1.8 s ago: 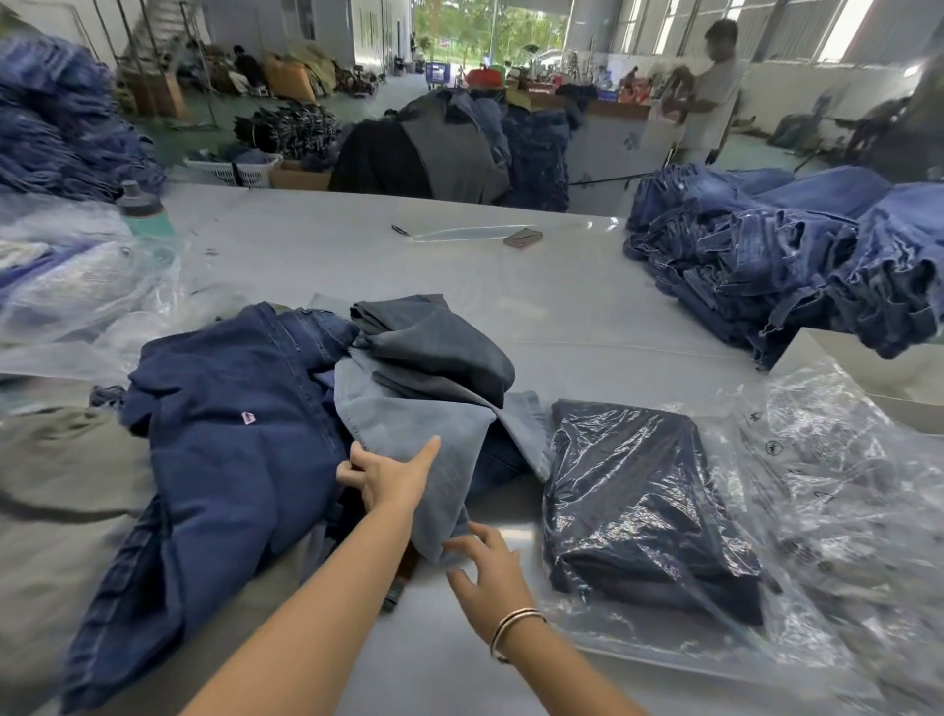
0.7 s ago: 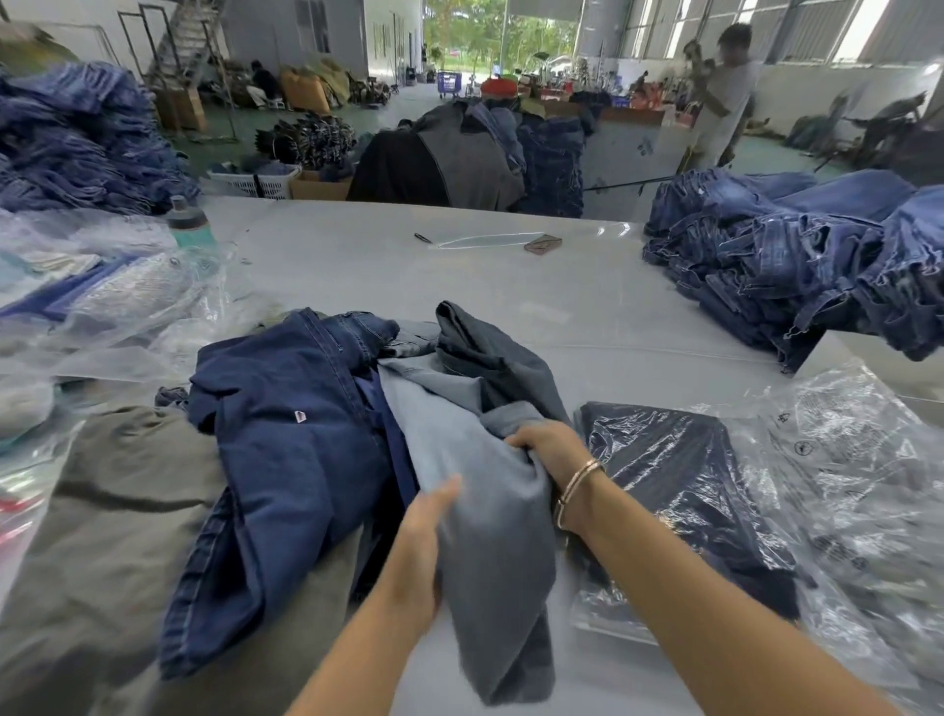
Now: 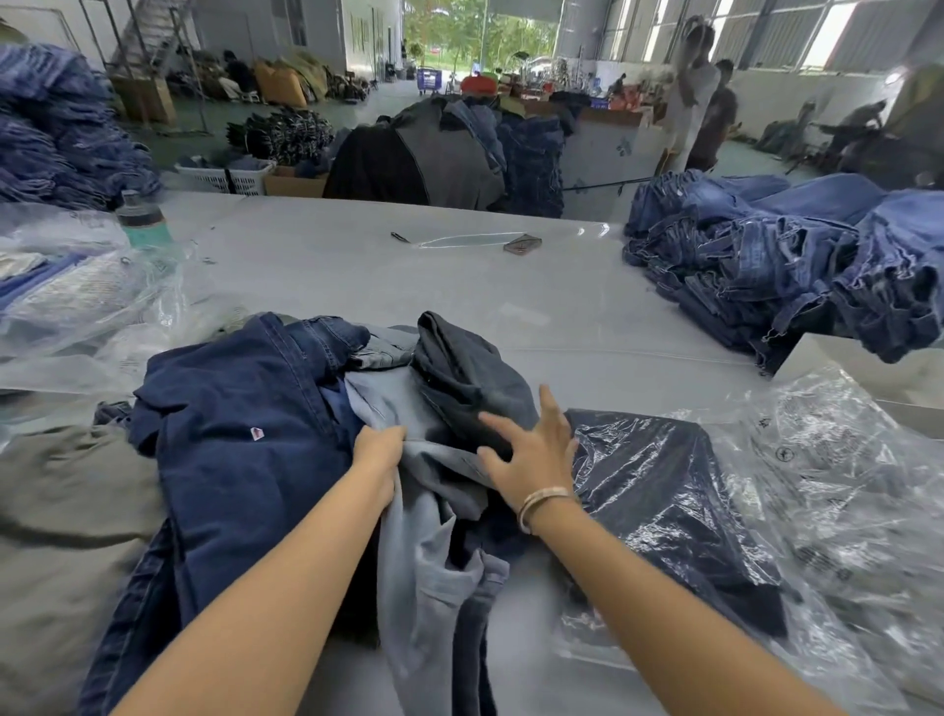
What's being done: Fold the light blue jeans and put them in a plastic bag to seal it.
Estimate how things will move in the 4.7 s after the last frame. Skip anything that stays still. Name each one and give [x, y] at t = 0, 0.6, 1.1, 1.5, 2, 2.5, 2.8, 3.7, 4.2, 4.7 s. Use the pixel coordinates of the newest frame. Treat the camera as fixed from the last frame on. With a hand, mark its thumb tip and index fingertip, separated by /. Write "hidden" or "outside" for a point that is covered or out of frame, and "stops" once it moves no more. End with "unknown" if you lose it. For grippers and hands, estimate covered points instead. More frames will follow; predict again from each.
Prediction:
light blue jeans: [420, 495] [414, 493] [430, 501] [410, 426] [483, 373] [556, 314] [589, 481] [539, 574] [669, 587] [521, 695]
dark gray jeans with embroidered pocket: [475, 387] [528, 444] [550, 433] [553, 465] stops
left hand: [401, 435]/[404, 434] [383, 526]/[403, 509] [419, 438]/[391, 431] [383, 323]/[403, 323] [531, 450]/[405, 327] [430, 489]/[439, 447] [378, 625]/[396, 632] [426, 596]/[411, 636] [425, 655]/[398, 669] [456, 629]/[444, 604]
right hand: [479, 448]/[481, 415] [560, 431]/[583, 407] [475, 511]/[475, 465] [473, 410]/[457, 405] [522, 211]/[514, 229] [644, 113]/[589, 109] [683, 315]/[672, 334] [780, 471]/[691, 505] [893, 459]/[862, 452] outside

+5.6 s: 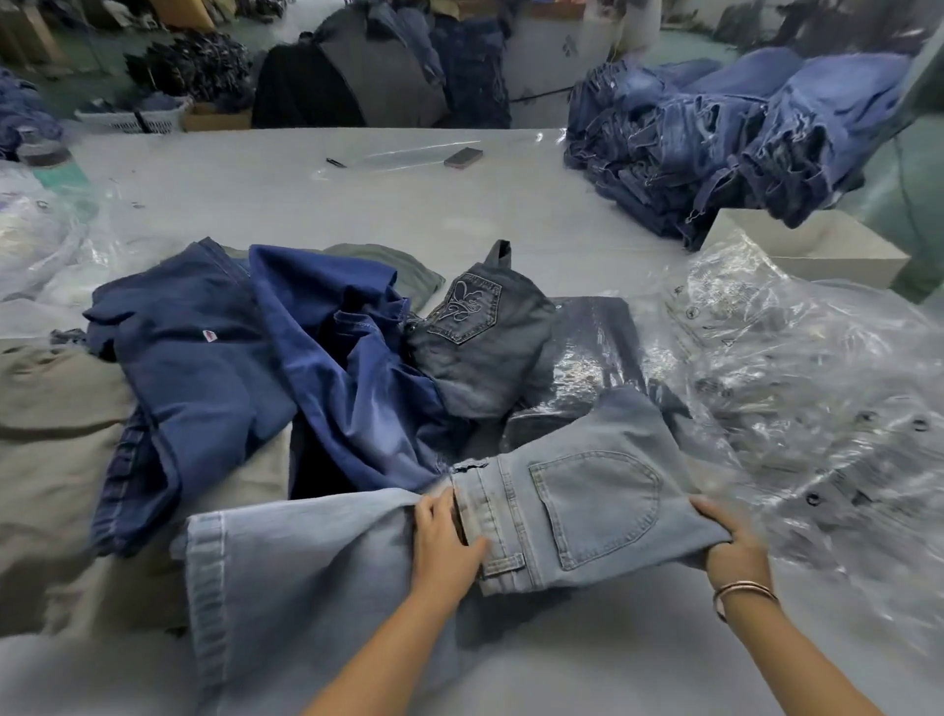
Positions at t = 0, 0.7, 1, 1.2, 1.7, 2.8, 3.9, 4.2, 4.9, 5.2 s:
light blue jeans: [472, 539] [493, 626] [496, 631] [500, 581] [506, 612] [489, 605] [502, 638] [505, 640] [500, 623] [502, 604]
left hand: [484, 541]/[451, 488] [465, 560]/[456, 498] [428, 624]/[404, 577] [408, 587]/[397, 548] [451, 570]/[446, 580] [426, 519]/[428, 515] unknown
right hand: [703, 553]/[673, 501] [548, 681]/[556, 558] [604, 556]/[604, 542] [693, 524]/[688, 524] [561, 552]/[551, 533] [503, 527]/[500, 502] [475, 556]/[455, 551] [426, 629]/[379, 580] [470, 562]/[461, 564] [502, 572]/[535, 489]

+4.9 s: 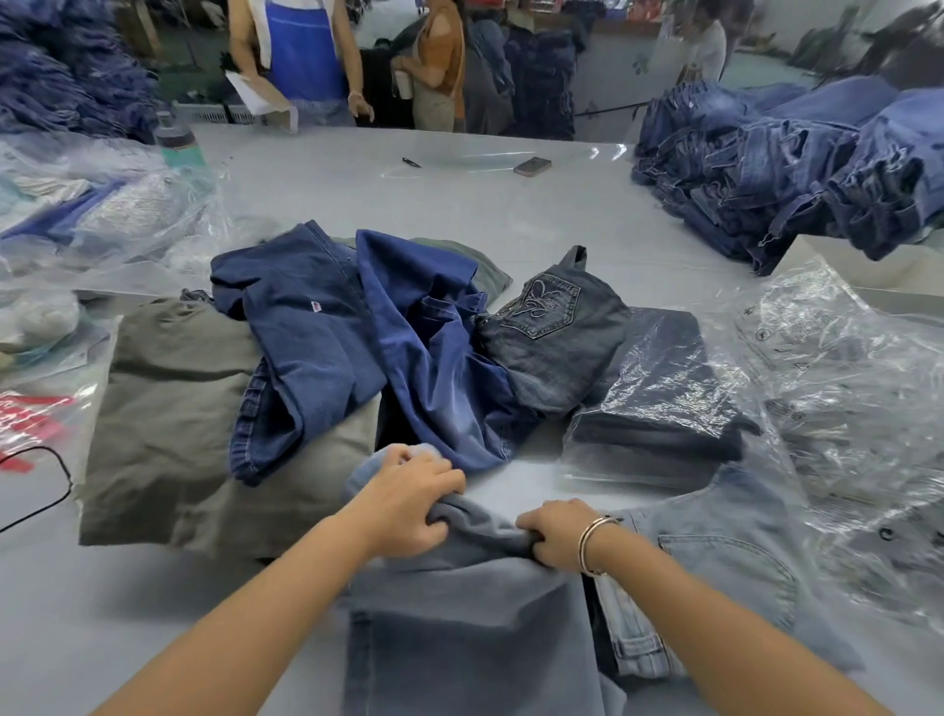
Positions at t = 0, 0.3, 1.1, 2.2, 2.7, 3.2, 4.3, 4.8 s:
light blue jeans: [568, 598] [565, 584] [568, 590] [524, 585] [560, 526] [581, 508] [572, 563] [562, 559]
left hand: [447, 517]/[452, 498] [515, 569]/[500, 503] [464, 559]/[473, 561] [620, 527]/[606, 530] [567, 474]/[582, 472] [422, 473]/[437, 473] [464, 557]/[441, 474] [506, 479]/[456, 478]
right hand: [538, 541]/[528, 542] [563, 556]/[599, 483] [653, 501]/[649, 482] [657, 519]/[660, 480] [660, 480]/[643, 457] [738, 450]/[742, 501] [659, 497]/[697, 513] [658, 507]/[702, 511]

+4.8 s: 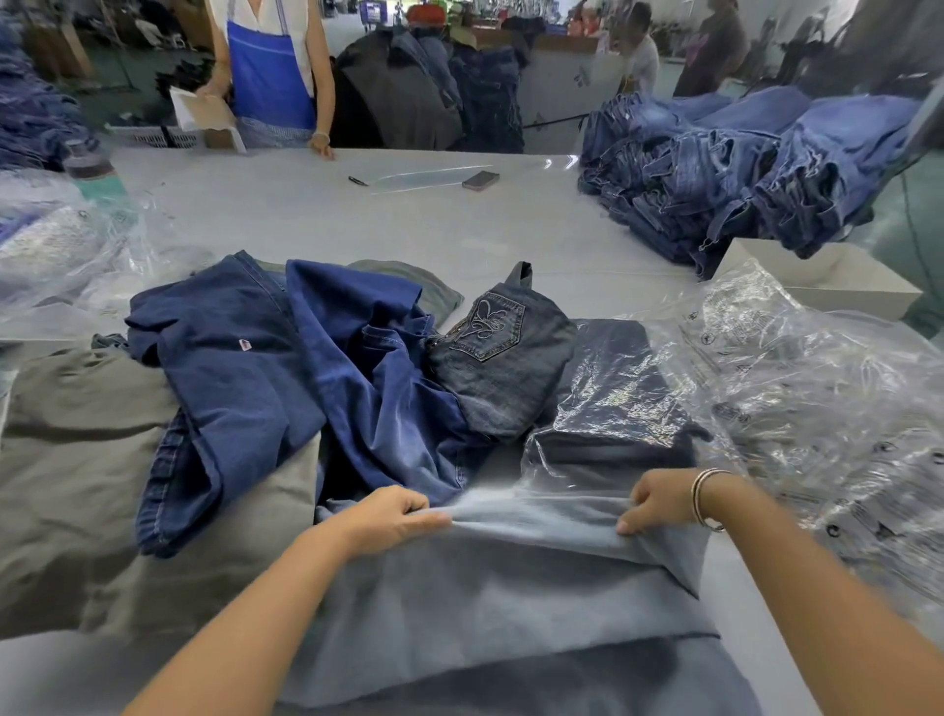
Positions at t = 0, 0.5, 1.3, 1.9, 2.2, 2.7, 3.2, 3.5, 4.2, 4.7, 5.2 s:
light blue jeans: [516, 598] [529, 642] [553, 652] [541, 606] [565, 600] [540, 598] [548, 588] [555, 579] [564, 580] [567, 596] [570, 590]
left hand: [453, 518]/[402, 520] [462, 539]/[428, 545] [521, 562]/[482, 563] [447, 529]/[413, 527] [454, 529]/[425, 534] [520, 525]/[524, 524] [497, 495]/[509, 491] [502, 492]/[486, 500] [385, 510]/[357, 489] [361, 552]/[308, 522] [377, 557]/[356, 588]
right hand: [612, 530]/[655, 531] [691, 607]/[723, 612] [686, 568]/[695, 585] [683, 600]/[701, 582] [694, 543]/[699, 530] [550, 518]/[523, 480] [596, 531]/[614, 523] [649, 507]/[663, 491] [512, 692]/[493, 621] [477, 664]/[478, 614] [509, 591]/[518, 536]

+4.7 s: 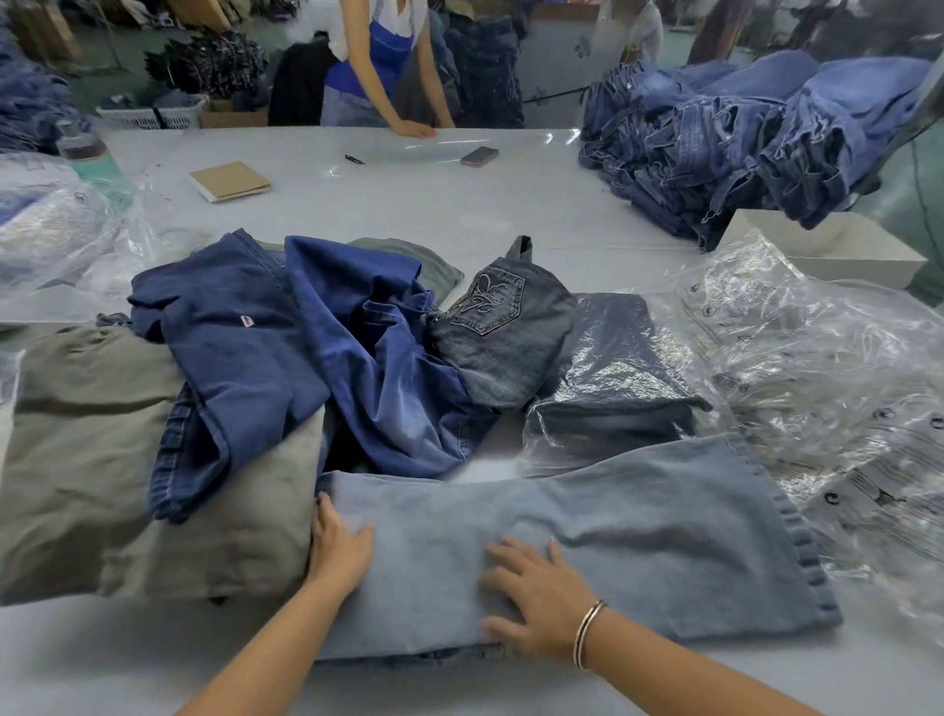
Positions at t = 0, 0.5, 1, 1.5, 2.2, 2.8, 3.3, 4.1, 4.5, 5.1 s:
light blue jeans: [568, 558] [571, 550] [574, 516] [477, 376] [481, 498] [466, 525] [529, 492] [538, 542] [535, 538] [551, 507]
left hand: [368, 520]/[316, 492] [383, 522]/[364, 553] [432, 410]/[481, 450] [401, 484]/[529, 530] [362, 491]/[338, 473] [309, 528]/[298, 535] [484, 492]/[485, 483] [546, 616]/[547, 554] [564, 613]/[556, 541] [556, 527]/[575, 495]
right hand: [481, 621]/[482, 576] [512, 555]/[520, 503] [408, 458]/[431, 428] [491, 282]/[497, 304] [631, 507]/[627, 525] [461, 607]/[459, 514] [436, 597]/[460, 522] [620, 502]/[630, 522] [593, 514]/[605, 532] [607, 455]/[598, 454]

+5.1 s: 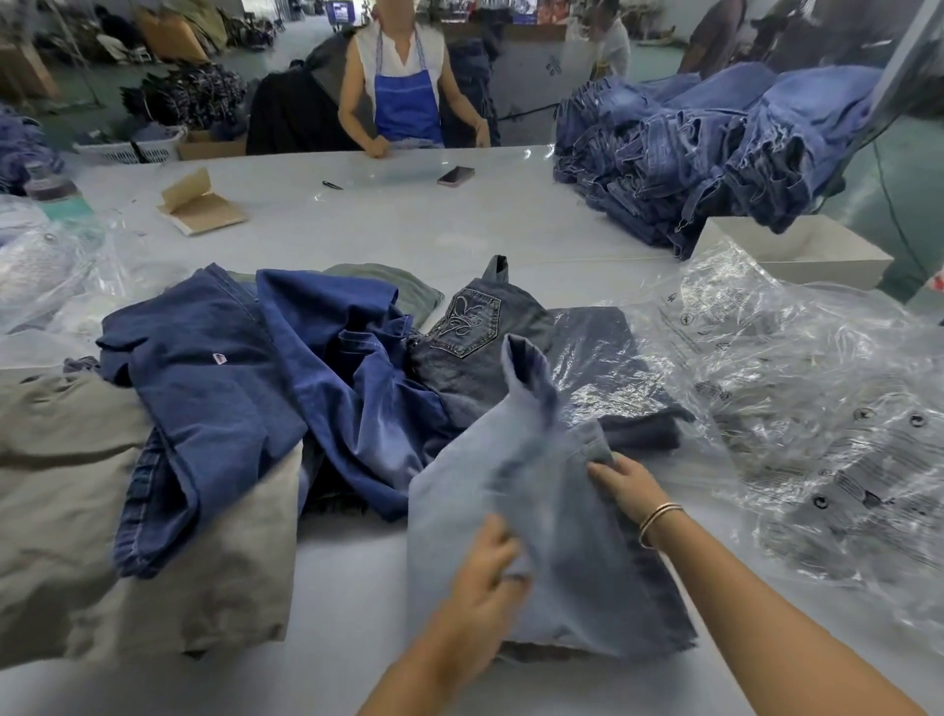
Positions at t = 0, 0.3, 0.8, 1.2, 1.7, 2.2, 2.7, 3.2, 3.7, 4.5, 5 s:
light blue jeans: [538, 531] [538, 561] [545, 561] [558, 549] stops
clear plastic bag with printed symbols: hidden hidden hidden hidden hidden [769, 353] [742, 339] [722, 318] [588, 434] [490, 481] [446, 469]
left hand: [537, 559]/[556, 524] [600, 708]/[611, 634] [494, 599]/[484, 563] [507, 608]/[495, 533] [553, 594]/[543, 561] [592, 528]/[581, 500] [593, 534]/[579, 502] [582, 487]/[593, 478] [538, 485]/[569, 492] [419, 501]/[432, 499] [443, 572]/[380, 490]
right hand: [592, 474]/[583, 474] [628, 469]/[627, 491] [617, 509]/[630, 492] [572, 569]/[580, 541] [602, 517]/[593, 505] [709, 373]/[705, 363] [693, 358]/[696, 361] [650, 316]/[649, 288] [565, 551]/[552, 529] [498, 530]/[489, 536] [531, 564]/[543, 564]

